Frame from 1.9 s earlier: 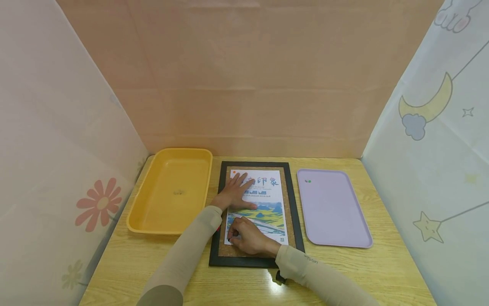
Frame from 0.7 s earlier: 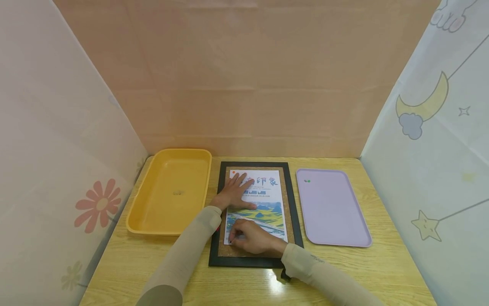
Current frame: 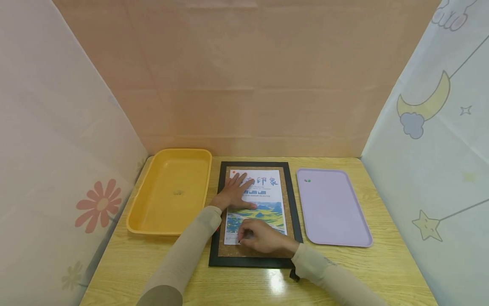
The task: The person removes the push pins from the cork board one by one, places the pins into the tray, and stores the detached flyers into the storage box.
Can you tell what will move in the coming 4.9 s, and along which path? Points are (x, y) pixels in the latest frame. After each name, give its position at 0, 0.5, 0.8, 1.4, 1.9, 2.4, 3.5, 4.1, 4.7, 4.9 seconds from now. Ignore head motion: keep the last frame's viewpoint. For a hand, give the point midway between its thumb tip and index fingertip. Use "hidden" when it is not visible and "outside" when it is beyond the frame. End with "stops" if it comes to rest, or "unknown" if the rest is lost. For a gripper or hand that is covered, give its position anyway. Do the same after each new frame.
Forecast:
black push pin: (239, 242) (256, 235) (266, 226) (284, 215) (294, 204) (306, 193) (315, 179) stops
right hand: (242, 245) (259, 238) (269, 230) (289, 219) (299, 207) (313, 196) (321, 180) stops

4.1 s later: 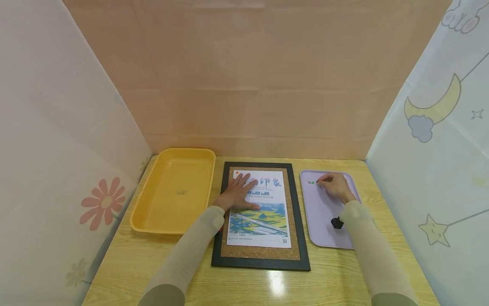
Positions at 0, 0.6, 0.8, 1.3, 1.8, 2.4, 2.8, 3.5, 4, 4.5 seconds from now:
right hand: (324, 184) (323, 185) (324, 185) (327, 186) (319, 182) (295, 183) (283, 181) (268, 176) (256, 175) (246, 175)

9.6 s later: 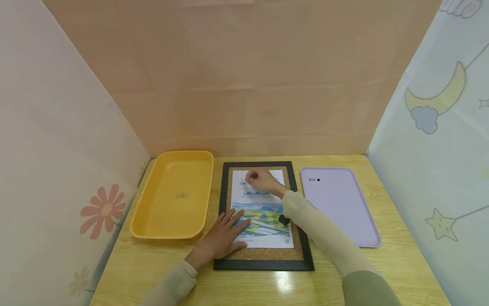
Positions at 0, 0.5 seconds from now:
right hand: (250, 181) (263, 185)

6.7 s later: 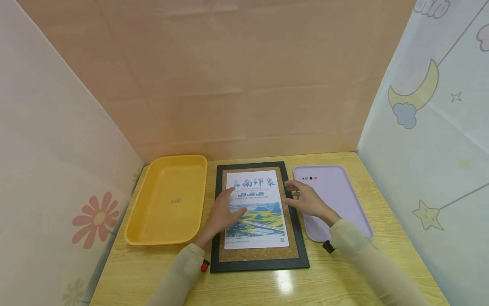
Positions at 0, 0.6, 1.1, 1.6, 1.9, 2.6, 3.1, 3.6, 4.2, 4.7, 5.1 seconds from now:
landscape flyer: (254, 207) (254, 207) (254, 208) (255, 207) (256, 206) (256, 205) (256, 206) (256, 204) (249, 201) (239, 196) (231, 193)
left hand: (243, 200) (239, 198) (239, 198) (236, 196) (234, 196) (235, 200) (235, 200) (234, 198) (227, 193) (215, 190) (206, 188)
right hand: (288, 193) (283, 195) (281, 196) (281, 194) (282, 192) (281, 195) (281, 196) (283, 193) (280, 188) (271, 185) (263, 182)

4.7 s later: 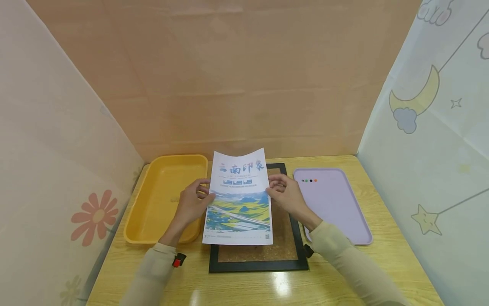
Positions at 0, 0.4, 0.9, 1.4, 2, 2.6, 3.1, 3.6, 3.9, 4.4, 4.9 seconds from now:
landscape flyer: (239, 196) (231, 194) (222, 195) (214, 197) (201, 194) (190, 191) (180, 192) (175, 192) (173, 194) (171, 196) (171, 198)
left hand: (215, 190) (206, 188) (198, 191) (190, 193) (176, 191) (166, 188) (156, 187) (151, 188) (149, 189) stops
right hand: (271, 186) (263, 183) (254, 184) (244, 184) (231, 180) (218, 179) (209, 178) (202, 179) (199, 181) (196, 183) (195, 184)

